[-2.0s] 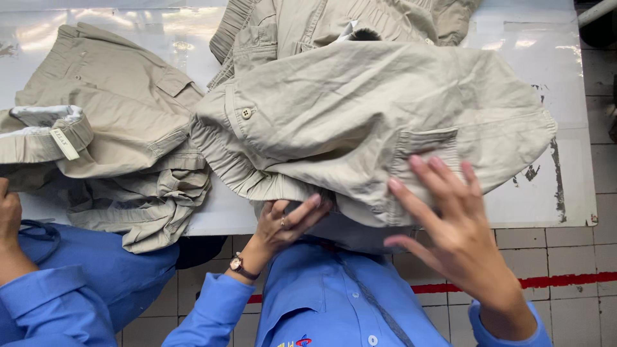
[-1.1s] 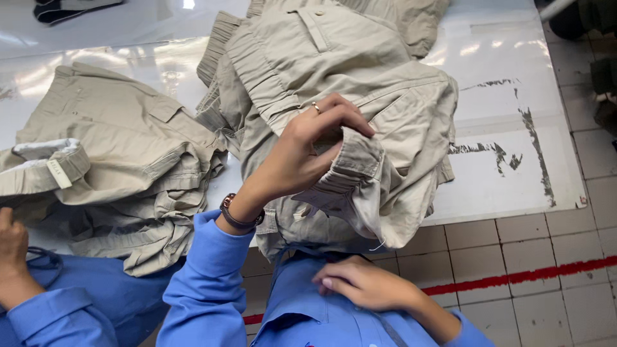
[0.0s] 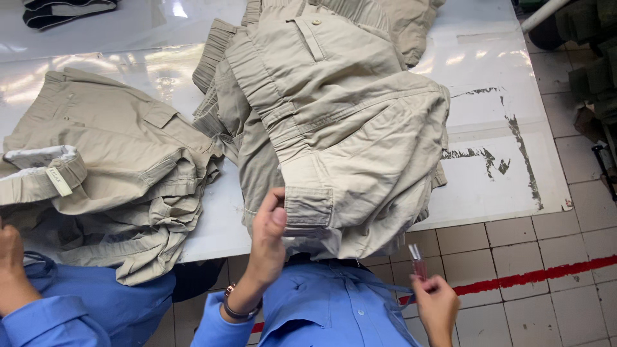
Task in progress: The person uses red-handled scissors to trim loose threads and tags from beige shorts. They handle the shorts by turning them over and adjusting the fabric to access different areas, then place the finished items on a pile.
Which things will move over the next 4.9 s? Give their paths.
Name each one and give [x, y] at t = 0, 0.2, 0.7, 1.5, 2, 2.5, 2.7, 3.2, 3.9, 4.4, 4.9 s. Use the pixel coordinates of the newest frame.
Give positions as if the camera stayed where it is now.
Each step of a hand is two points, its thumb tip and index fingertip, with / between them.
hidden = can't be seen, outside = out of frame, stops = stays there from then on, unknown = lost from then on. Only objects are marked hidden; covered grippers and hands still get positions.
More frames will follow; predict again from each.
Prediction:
beige cargo shorts: [342, 130] [344, 128] [350, 109] [355, 96] [354, 90] [354, 88] [354, 91] [356, 95] [352, 102] [349, 105] [356, 99]
red-handled thread scissors: [418, 265] [480, 277] [374, 213] [392, 174] [399, 173] [393, 170] [393, 169] [418, 180] [405, 201] [410, 198] [417, 193]
left hand: [283, 215]/[300, 203] [320, 222]/[306, 201] [332, 260]/[345, 204] [366, 177]/[358, 178] [368, 168]/[365, 171] [368, 163]/[365, 176] [367, 163]/[366, 171] [354, 154]/[351, 159] [366, 211]/[344, 215] [362, 202]/[388, 184] [380, 179]/[375, 187]
right hand: [413, 281]/[422, 299] [467, 274]/[494, 282] [323, 236]/[355, 189] [394, 181]/[394, 163] [380, 179]/[395, 161] [383, 177]/[391, 159] [383, 176]/[392, 160] [400, 194]/[390, 168] [385, 210]/[392, 183] [377, 202]/[394, 184] [387, 197]/[402, 189]

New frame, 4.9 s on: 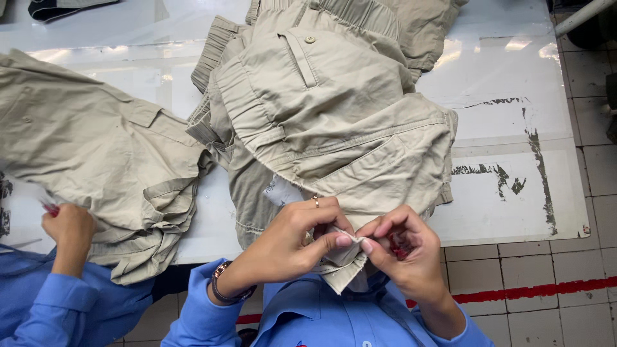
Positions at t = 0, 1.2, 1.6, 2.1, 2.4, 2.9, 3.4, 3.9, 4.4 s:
red-handled thread scissors: [398, 247] [388, 239] [389, 240] [386, 245] [418, 278] [402, 267] [375, 255] [385, 255] [367, 217]
left hand: [353, 240]/[349, 245] [349, 232]/[325, 218] [356, 255]/[325, 232] [354, 255]/[325, 235] [349, 239]/[318, 227] [364, 293]/[345, 263] [350, 261]/[311, 252] [354, 258]/[313, 263] [360, 270]/[322, 275]
right hand: [366, 247]/[383, 240] [371, 250]/[384, 228] [376, 256]/[366, 232] [373, 261]/[367, 247] [381, 286]/[400, 240] [369, 263]/[370, 262] [373, 260]/[381, 246] [380, 263]/[388, 245] [351, 234]/[350, 218]

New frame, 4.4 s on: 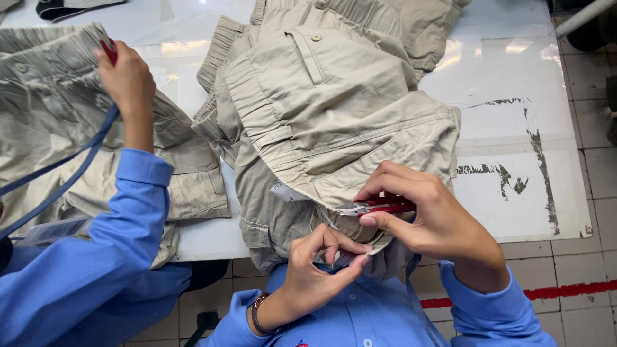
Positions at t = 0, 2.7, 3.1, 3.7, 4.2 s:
beige cargo shorts: [342, 130] [426, 122] [451, 117] [485, 111] [502, 108]
beige cargo shorts with palm-print lining: hidden [317, 164] [317, 164] [317, 164] [324, 180]
red-handled thread scissors: [376, 206] hidden hidden [391, 286] [391, 286]
left hand: [368, 260]/[331, 265] outside unknown

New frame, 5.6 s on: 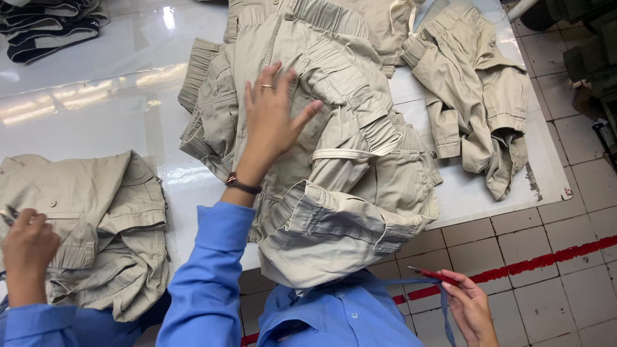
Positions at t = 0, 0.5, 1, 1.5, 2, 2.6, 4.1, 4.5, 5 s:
beige cargo shorts with palm-print lining: [347, 198] [349, 199] [317, 200] [324, 189] [324, 171] [327, 178] [325, 177] [324, 173] [319, 173]
red-handled thread scissors: [434, 276] [498, 256] [504, 223] [363, 142] [346, 96] [367, 136] [381, 127] [397, 67] [364, 86]
left hand: [315, 109]/[291, 79] [279, 166]/[259, 166] [191, 228]/[175, 222] [321, 155]/[314, 148] [321, 150]/[320, 153] [319, 170]/[328, 173] [327, 170]/[323, 178] [327, 157]/[330, 158] [330, 169]/[306, 162]
right hand: [443, 291]/[443, 275] [442, 273]/[442, 240] [487, 236]/[494, 233] [343, 161]/[335, 149] [325, 160]/[328, 157] [332, 180]/[335, 183] [345, 179]/[345, 186] [370, 160]/[359, 154] [355, 174]/[356, 175]

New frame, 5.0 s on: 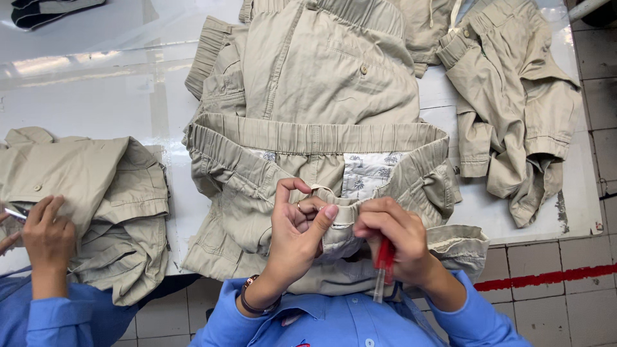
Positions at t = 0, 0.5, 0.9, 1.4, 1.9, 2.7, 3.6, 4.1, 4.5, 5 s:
red-handled thread scissors: [384, 265] [367, 224] [399, 205] [358, 278] [363, 252] [360, 276] [358, 234] [359, 233] [364, 224] [398, 227]
left hand: [335, 213]/[308, 200] [328, 212]/[304, 199] [334, 231]/[330, 219] [335, 242]/[331, 236] [332, 245]/[329, 241] [338, 252]/[309, 253] [339, 253]/[304, 248] [340, 251]/[304, 253] [337, 247]/[306, 253] [325, 235]/[302, 245]
right hand: [363, 230]/[364, 228] [364, 234]/[373, 216] [373, 226]/[381, 191] [351, 254]/[349, 247] [350, 241]/[329, 232] [351, 256]/[344, 241] [357, 247]/[359, 225] [356, 247]/[358, 225] [354, 243]/[353, 215] [368, 247]/[374, 229]

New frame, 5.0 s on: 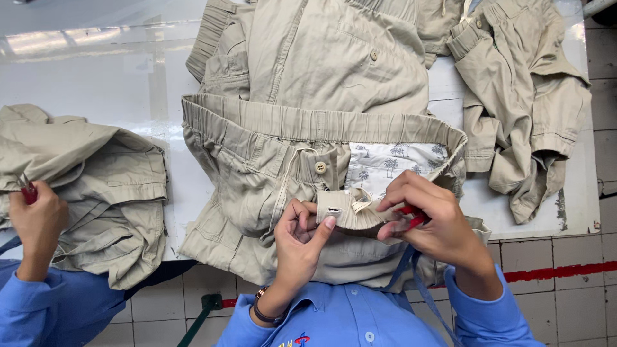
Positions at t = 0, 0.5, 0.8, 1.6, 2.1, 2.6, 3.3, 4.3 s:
red-handled thread scissors: [410, 218] [374, 266] [443, 240] [407, 234] [356, 217] [365, 250] [402, 198] [346, 232]
left hand: [332, 223]/[307, 233] [341, 230]/[312, 239] [339, 234]/[310, 239] [336, 235]/[310, 240] [340, 245]/[316, 243] [342, 245]/[326, 234] [344, 244]/[331, 234] [329, 247]/[322, 237]
right hand: [378, 237]/[384, 219] [369, 235]/[365, 226] [406, 240]/[404, 243] [397, 236]/[392, 221] [375, 224]/[343, 209] [353, 236]/[346, 225] [364, 206]/[365, 198] [344, 242]/[341, 220]

